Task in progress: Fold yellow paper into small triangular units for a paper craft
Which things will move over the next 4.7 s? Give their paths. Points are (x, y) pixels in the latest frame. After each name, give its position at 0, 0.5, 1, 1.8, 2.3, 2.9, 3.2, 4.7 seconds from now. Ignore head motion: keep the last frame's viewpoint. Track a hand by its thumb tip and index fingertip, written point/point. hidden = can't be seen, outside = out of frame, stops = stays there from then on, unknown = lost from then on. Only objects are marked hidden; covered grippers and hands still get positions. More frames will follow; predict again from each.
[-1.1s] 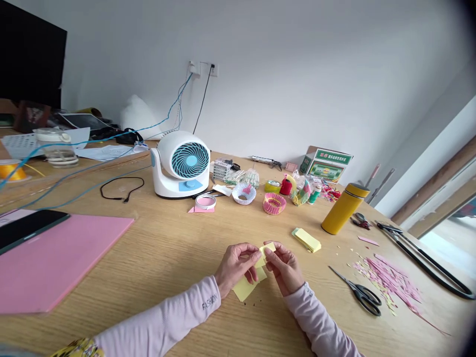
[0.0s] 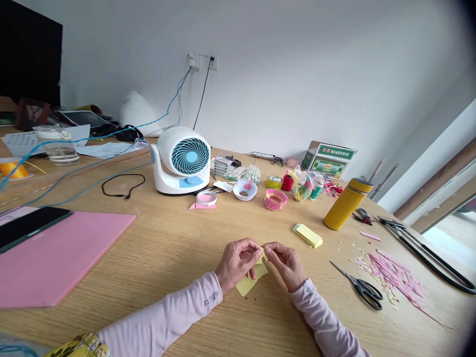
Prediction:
small folded yellow paper piece: (261, 253) (261, 253) (264, 255) (265, 248) (266, 246) (269, 246) (268, 246) (272, 246)
left hand: (264, 251)/(262, 256) (265, 253)/(262, 254) (266, 252)/(265, 253) (260, 243)/(258, 243) (264, 248)/(261, 247) (266, 252)/(264, 251) (268, 254)/(263, 253) (271, 248)/(271, 250)
right hand: (266, 251)/(262, 252) (265, 251)/(262, 253) (269, 249)/(267, 252) (271, 245)/(265, 252) (265, 248)/(265, 252) (266, 250)/(269, 255) (267, 250)/(271, 258) (368, 291)/(349, 278)

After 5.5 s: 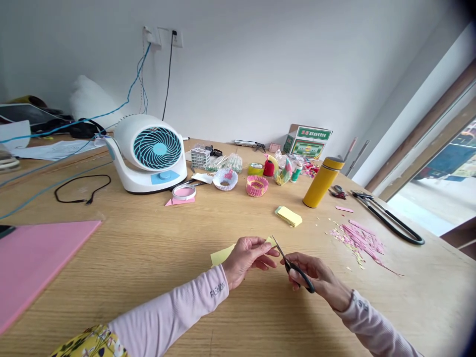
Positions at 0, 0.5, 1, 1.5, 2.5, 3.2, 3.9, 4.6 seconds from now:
small folded yellow paper piece: (271, 241) (272, 243) (270, 247) (255, 246) (243, 231) (244, 236) stops
black-handled scissors: (291, 266) (290, 269) (306, 283) (334, 266) (332, 273) stops
left hand: (275, 244)/(277, 250) (275, 246)/(279, 252) (271, 248)/(276, 256) (252, 244)/(261, 247) (231, 225)/(238, 237) (240, 235)/(244, 238) (241, 233)/(241, 235) (241, 233)/(240, 235)
right hand: (290, 273)/(284, 267) (288, 274)/(283, 270) (300, 282)/(302, 272) (333, 266)/(341, 267) (242, 232)/(243, 233) (243, 236)/(244, 235) (243, 236)/(245, 234) (243, 237)/(243, 231)

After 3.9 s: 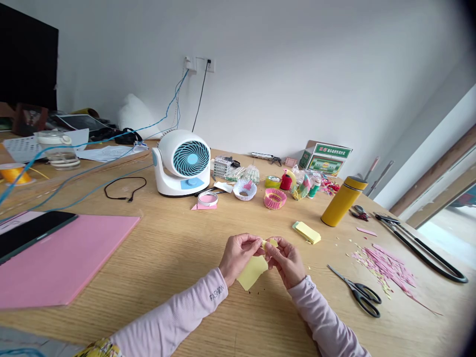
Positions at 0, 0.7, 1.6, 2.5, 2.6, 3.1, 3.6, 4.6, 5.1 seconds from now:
small folded yellow paper piece: (269, 243) (266, 244) (262, 253) (264, 250) (264, 250) (266, 249) (264, 248) (268, 245) (265, 249)
right hand: (268, 245)/(268, 243) (268, 246)/(267, 240) (265, 252)/(265, 255) (270, 244)/(268, 253) (269, 245)/(268, 253) (270, 245)/(270, 248) (268, 248)/(268, 250) (271, 245)/(267, 249) (266, 249)/(263, 252)

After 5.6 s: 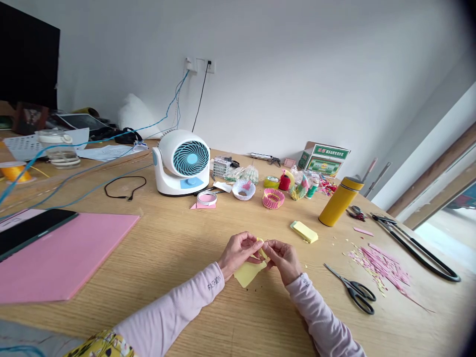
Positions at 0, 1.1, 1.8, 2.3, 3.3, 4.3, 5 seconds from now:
small folded yellow paper piece: (262, 248) (261, 249) (260, 251) (254, 254) (262, 242) stops
left hand: (265, 243)/(260, 245) (265, 243)/(265, 247) (266, 249)/(265, 251) (256, 272)/(256, 269) (263, 243)/(262, 240) (261, 240)/(263, 243) (263, 241)/(261, 246)
right hand: (263, 246)/(260, 251) (262, 245)/(260, 249) (264, 252)/(259, 254) (256, 256)/(255, 253) (267, 241)/(262, 239) (258, 247)/(254, 242) (265, 242)/(261, 242)

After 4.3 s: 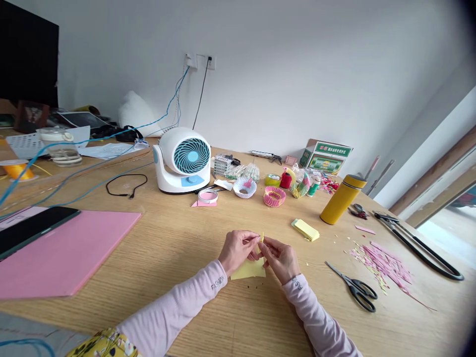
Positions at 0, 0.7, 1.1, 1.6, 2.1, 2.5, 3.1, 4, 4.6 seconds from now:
left hand: (262, 238)/(264, 241) (264, 239)/(262, 243) (264, 239)/(260, 246) (262, 235)/(264, 238) (264, 237)/(260, 243) (266, 245)/(268, 250) (267, 244)/(266, 248) (261, 237)/(260, 249) (262, 236)/(259, 250)
right hand: (259, 244)/(255, 240) (267, 239)/(262, 239) (265, 242)/(260, 240) (270, 242)/(263, 235) (268, 245)/(261, 237) (271, 240)/(266, 231) (270, 241)/(264, 235) (265, 247)/(257, 238) (264, 246)/(257, 239)

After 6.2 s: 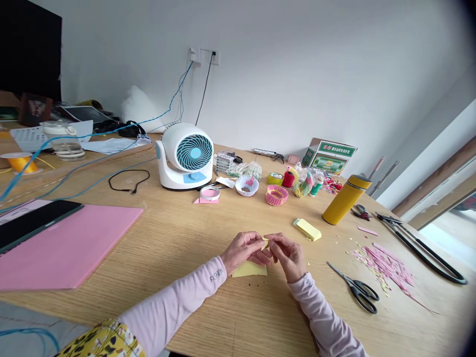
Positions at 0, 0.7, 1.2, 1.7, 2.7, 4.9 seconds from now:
small folded yellow paper piece: (265, 242) (269, 239) (269, 239) (264, 243) (278, 249) (278, 249)
left hand: (269, 242)/(267, 247) (271, 245)/(263, 242) (272, 246)/(265, 240) (268, 238)/(264, 243) (250, 222)/(251, 227) (253, 231)/(250, 233)
right hand: (270, 242)/(265, 239) (270, 242)/(269, 242) (272, 242)/(271, 242) (265, 247)/(271, 243) (317, 224)/(314, 225) (371, 245)/(371, 235)

